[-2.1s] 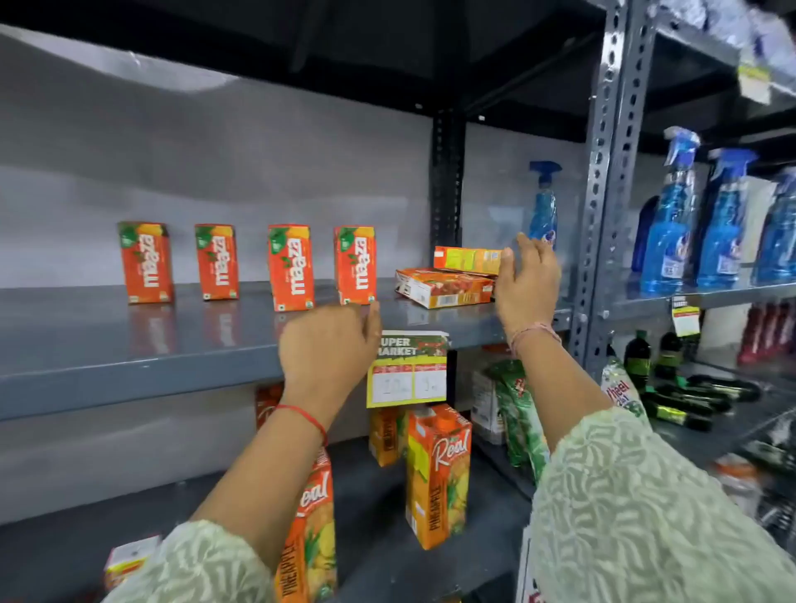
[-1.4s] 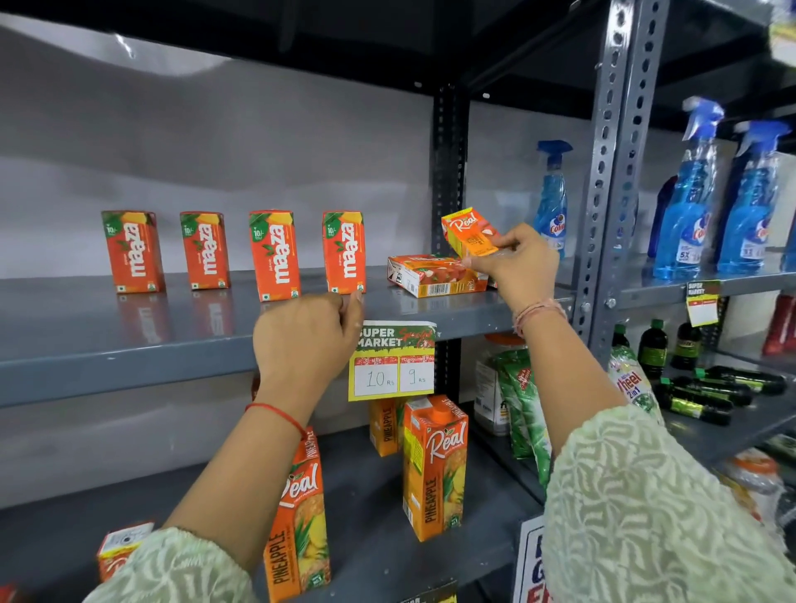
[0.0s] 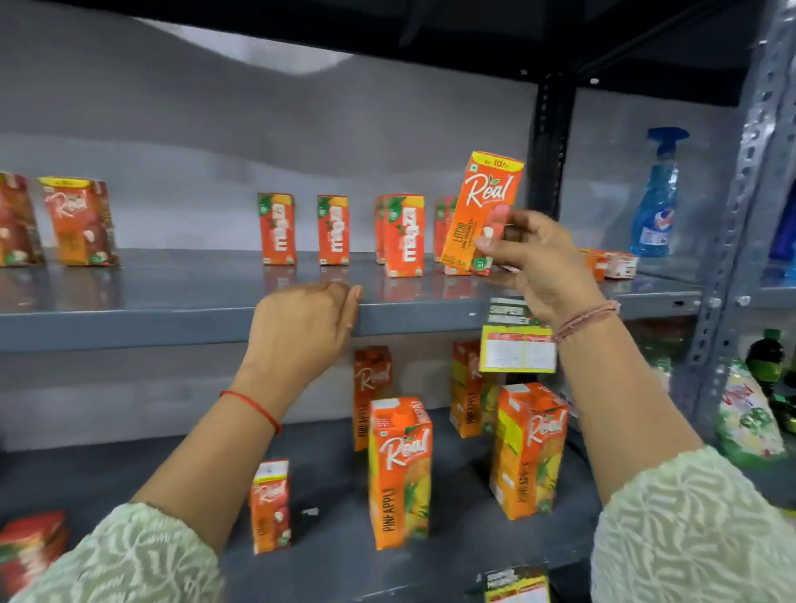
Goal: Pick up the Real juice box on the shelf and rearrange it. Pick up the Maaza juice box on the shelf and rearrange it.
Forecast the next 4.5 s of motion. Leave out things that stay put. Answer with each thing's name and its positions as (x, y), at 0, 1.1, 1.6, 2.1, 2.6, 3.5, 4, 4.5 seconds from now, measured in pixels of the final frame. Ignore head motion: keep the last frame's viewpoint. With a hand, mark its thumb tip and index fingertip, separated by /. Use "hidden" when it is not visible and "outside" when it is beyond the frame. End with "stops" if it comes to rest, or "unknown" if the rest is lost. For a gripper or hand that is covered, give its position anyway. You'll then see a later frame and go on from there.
small Real litchi juice box: (481, 214) outside outside outside stops
small Real litchi juice box: (550, 261) (550, 261) (550, 261) (550, 261) (550, 261) (546, 258) (548, 237) (501, 230)
left hand: (355, 291)/(332, 315) outside outside outside (349, 286)/(332, 318) (416, 284)/(392, 308) (423, 278)/(395, 305) (362, 294)/(342, 313)
right hand: (472, 241)/(485, 218) outside outside outside (454, 240)/(453, 235) (527, 268)/(553, 246) (531, 250)/(583, 192) (489, 245)/(503, 228)

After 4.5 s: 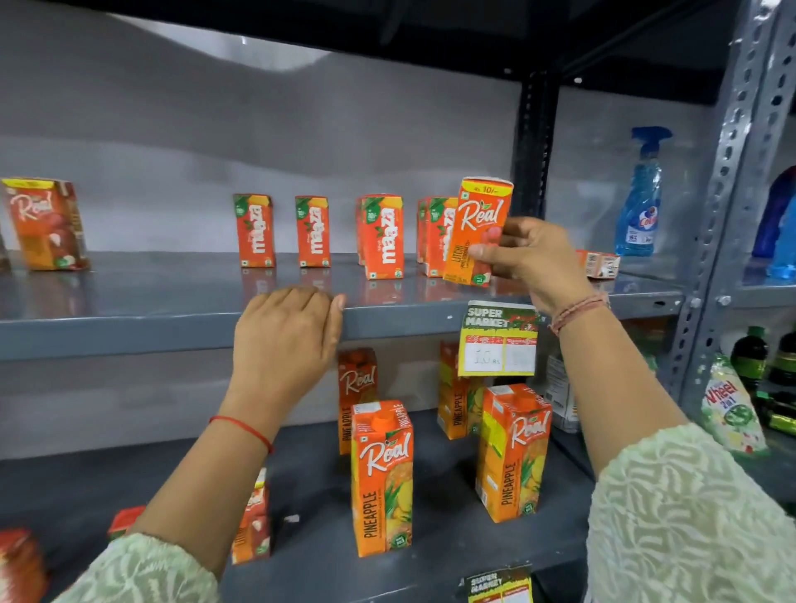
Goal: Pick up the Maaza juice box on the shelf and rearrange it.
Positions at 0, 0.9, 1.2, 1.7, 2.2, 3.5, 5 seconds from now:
small Real litchi juice box: (476, 231) outside outside outside outside stops
Maaza mango juice box: hidden hidden hidden hidden hidden (495, 257) (332, 220)
left hand: (335, 298)/(317, 317) outside outside outside outside (360, 284)/(337, 317) (192, 295)/(187, 317)
right hand: (466, 246)/(480, 229) outside outside outside (9, 226)/(34, 206) (497, 223)/(511, 240) (284, 263)/(336, 217)

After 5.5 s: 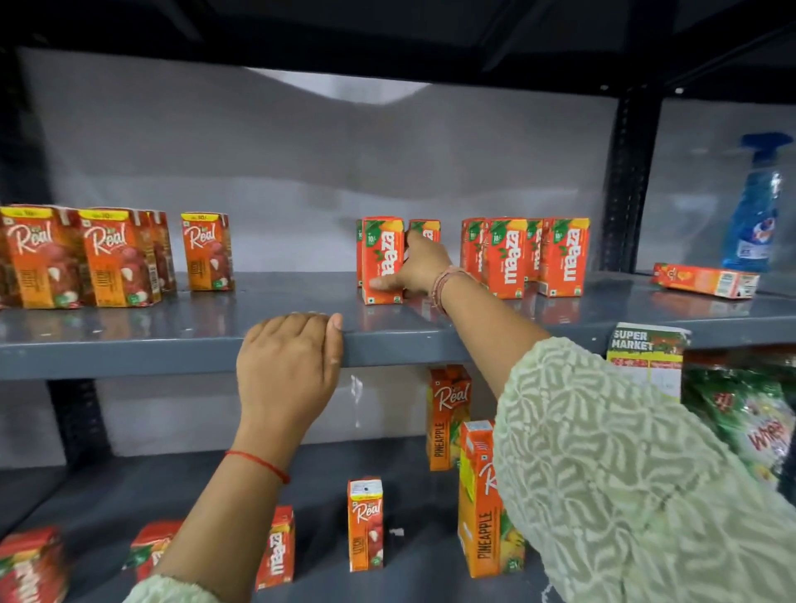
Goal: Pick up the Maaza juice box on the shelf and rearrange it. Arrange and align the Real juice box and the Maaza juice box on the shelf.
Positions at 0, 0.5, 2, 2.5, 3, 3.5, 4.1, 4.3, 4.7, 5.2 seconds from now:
Maaza mango juice box: (705, 280) (705, 280) (705, 280) (671, 282) (686, 262) (703, 255) (436, 259) (440, 262) (441, 261) (432, 261)
left hand: (333, 313)/(319, 338) (330, 316)/(320, 338) (557, 315)/(534, 333) (591, 312)/(564, 325) (598, 315)/(569, 328) (562, 323)/(538, 331) (370, 311)/(349, 335) (372, 310)/(352, 334) stops
right hand: (367, 283)/(394, 250) (376, 294)/(396, 273) (638, 253)/(629, 241) (713, 269)/(734, 263) (723, 286)/(756, 248) (703, 285)/(750, 260) (422, 279)/(452, 259) (426, 274)/(457, 262) (436, 284)/(458, 271) (433, 281)/(449, 270)

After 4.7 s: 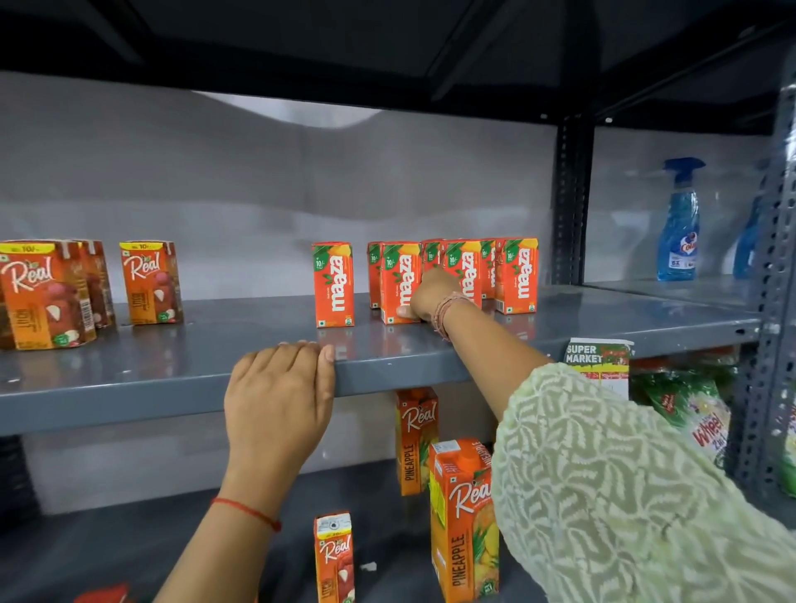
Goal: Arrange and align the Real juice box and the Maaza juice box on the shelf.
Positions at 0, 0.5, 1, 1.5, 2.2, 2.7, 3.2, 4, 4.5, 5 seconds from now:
small Real litchi juice box: hidden outside outside outside outside outside outside (14, 294) (0, 295) (0, 295)
small Real litchi juice box: (45, 293) (45, 293) (45, 293) (45, 293) (45, 293) (46, 293) (104, 292) (114, 290) stops
Maaza mango juice box: (400, 282) (392, 282) (386, 282) (384, 282) (376, 282) stops
left hand: (331, 337)/(313, 364) (328, 335)/(312, 367) (327, 334)/(311, 366) (330, 345)/(314, 363) (16, 371)/(22, 400) outside outside (13, 317)/outside outside outside
right hand: (396, 306)/(417, 292) (392, 304)/(408, 292) (372, 309)/(392, 294) (391, 311)/(403, 304) (155, 308)/(192, 274) (27, 339)/(86, 310) (72, 337)/(123, 300) (99, 318)/(139, 293) (97, 330)/(141, 307) (106, 324)/(148, 304)

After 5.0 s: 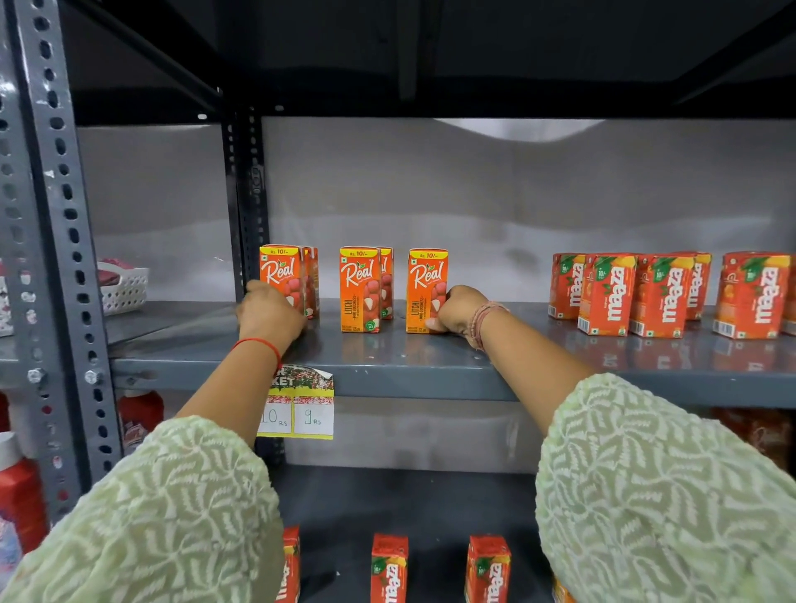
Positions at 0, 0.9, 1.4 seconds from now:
left hand: (306, 315)/(259, 290) (605, 323)/(578, 323) (613, 325)/(580, 305)
right hand: (423, 317)/(437, 303) (671, 328)/(689, 319) (655, 321)/(665, 321)

